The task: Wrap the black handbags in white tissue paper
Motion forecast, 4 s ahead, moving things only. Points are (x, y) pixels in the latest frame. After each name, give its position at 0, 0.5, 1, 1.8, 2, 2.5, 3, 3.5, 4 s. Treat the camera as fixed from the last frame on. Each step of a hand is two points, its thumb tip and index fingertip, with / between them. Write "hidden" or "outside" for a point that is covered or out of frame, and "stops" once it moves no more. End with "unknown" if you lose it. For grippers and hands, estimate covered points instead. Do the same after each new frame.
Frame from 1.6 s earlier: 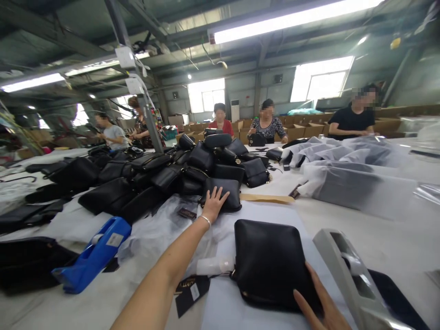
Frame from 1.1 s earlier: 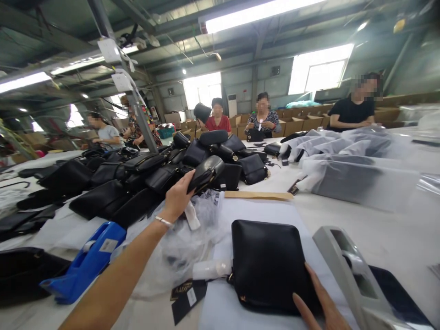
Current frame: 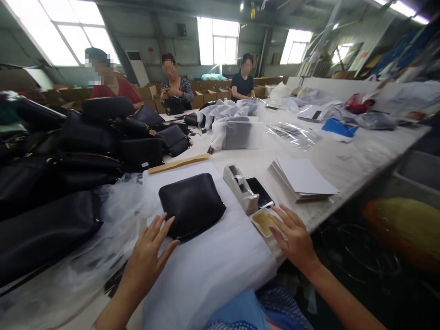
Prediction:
white tissue paper sheet: (210, 252) (210, 252) (210, 252) (210, 252) (210, 252) (174, 173) (177, 171) (187, 186) (181, 189)
left hand: (175, 241)/(173, 218) (195, 214)/(194, 198) (192, 216)/(193, 197) (192, 216)/(193, 198) (192, 214)/(192, 197) (194, 214)/(192, 197) (166, 184)/(169, 165) (167, 202)/(173, 201) (150, 201)/(158, 195)
right hand: (271, 226)/(266, 215) (259, 215)/(256, 208) (197, 168)/(196, 170) (189, 164)/(189, 164) (190, 164)/(190, 165) (190, 163)/(190, 163) (195, 166)/(190, 164) (209, 185)/(199, 187) (211, 187)/(201, 189)

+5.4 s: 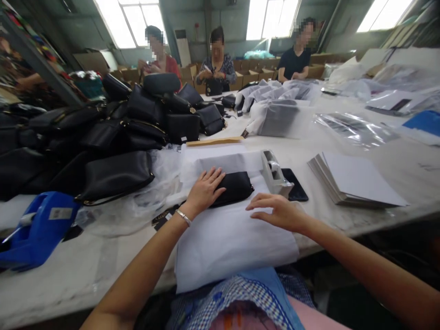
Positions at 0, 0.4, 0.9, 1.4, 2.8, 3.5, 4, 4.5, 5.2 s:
white tissue paper sheet: (230, 225) (229, 229) (232, 227) (224, 183) (223, 174) (226, 176) stops
strip of clear tape: hidden hidden hidden hidden hidden hidden hidden (291, 173) (293, 190)
left hand: (224, 190)/(225, 175) (224, 189)/(225, 176) (226, 179)/(226, 171) (223, 172)/(219, 174) (206, 150)/(213, 147) (228, 170)/(228, 159) unknown
right hand: (252, 216)/(247, 212) (255, 255)/(253, 248) (250, 206)/(248, 209) (234, 163)/(235, 167) (231, 155)/(231, 155) (286, 169)/(286, 170) (285, 175)/(282, 177) (296, 177)/(294, 179) (295, 190)/(295, 194)

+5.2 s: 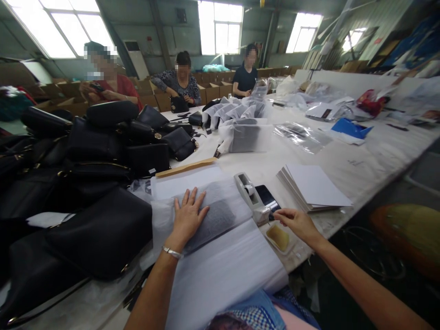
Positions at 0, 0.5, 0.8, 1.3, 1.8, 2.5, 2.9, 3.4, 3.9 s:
strip of clear tape: (271, 214) (268, 211) (269, 213) (271, 203) (212, 181) (204, 183) hidden hidden hidden
left hand: (207, 207)/(205, 193) (207, 206)/(205, 192) (206, 206)/(204, 192) (206, 206)/(204, 192) (205, 207)/(205, 191) (205, 208)/(205, 191) (205, 208)/(205, 191) (184, 201)/(184, 191) (177, 196)/(179, 193)
right hand: (273, 215)/(273, 216) (272, 212)/(272, 214) (273, 212)/(272, 214) (282, 207)/(277, 207) (211, 185)/(214, 184) (204, 185)/(203, 184) (204, 179)/(202, 179) (207, 187)/(204, 184) (265, 201)/(264, 206)

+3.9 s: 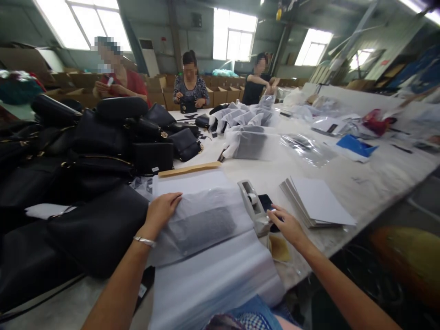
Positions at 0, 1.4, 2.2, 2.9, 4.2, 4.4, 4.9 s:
black leather handbag: (203, 224) (203, 224) (203, 224) (203, 224) (196, 184) (194, 182) (256, 156)
white tissue paper sheet: (203, 220) (203, 220) (203, 220) (203, 220) (196, 183) (196, 180) (254, 153)
strip of clear tape: (268, 213) (264, 210) (177, 195) (185, 194) hidden hidden hidden
left hand: (181, 198)/(182, 195) (179, 198)/(179, 187) (173, 197)/(176, 184) (173, 196)/(179, 186) (181, 195)/(164, 179) (182, 182)/(165, 173) (238, 163)/(232, 148)
right hand: (269, 213)/(268, 217) (275, 210)/(266, 211) (181, 199)/(184, 195) (186, 197)/(193, 195) (212, 176)/(207, 161) (215, 173)/(212, 164) (269, 150)/(269, 147)

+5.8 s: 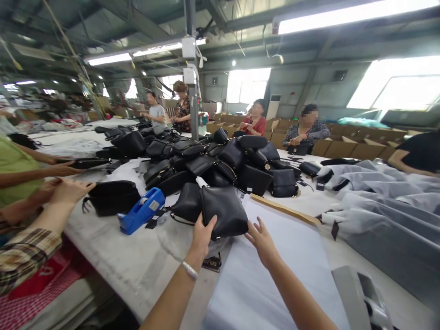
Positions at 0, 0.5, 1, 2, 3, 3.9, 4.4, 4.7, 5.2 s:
black leather handbag: (224, 211) (287, 239) (293, 260) (273, 266) (281, 262) stops
left hand: (217, 216)/(211, 207) (273, 262)/(275, 248) (229, 223)/(246, 222) (223, 229)/(217, 219) (269, 284)/(283, 265) (261, 286)/(283, 266) (270, 297)/(280, 266) stops
right hand: (251, 222)/(259, 218) (305, 251)/(298, 249) (321, 270)/(316, 265) (305, 271)/(314, 263) outside (286, 220)/(286, 214) (285, 215)/(284, 216) (286, 219)/(285, 219) (286, 216)/(284, 214)

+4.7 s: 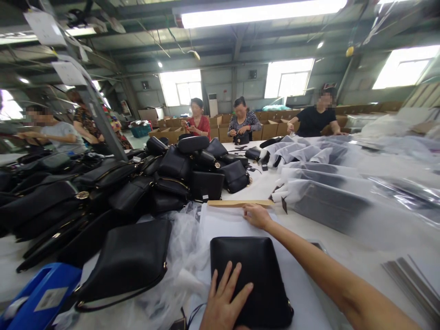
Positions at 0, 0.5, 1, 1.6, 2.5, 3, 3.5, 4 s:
white tissue paper sheet: (237, 225) (237, 225) (237, 225) (238, 223) (235, 223) (242, 228) (246, 240) (255, 279)
left hand: outside/(251, 286) outside/(251, 285) outside/(252, 285) outside/(252, 285) outside/(253, 285) (230, 315)/(256, 280) (243, 316)/(252, 281) (222, 298)/(225, 298)
right hand: (246, 216)/(245, 216) (245, 214)/(243, 211) (246, 213)/(246, 211) (251, 211)/(247, 205) (253, 212)/(249, 213) (261, 222)/(257, 222) (271, 239)/(264, 238) (289, 304)/(278, 305)

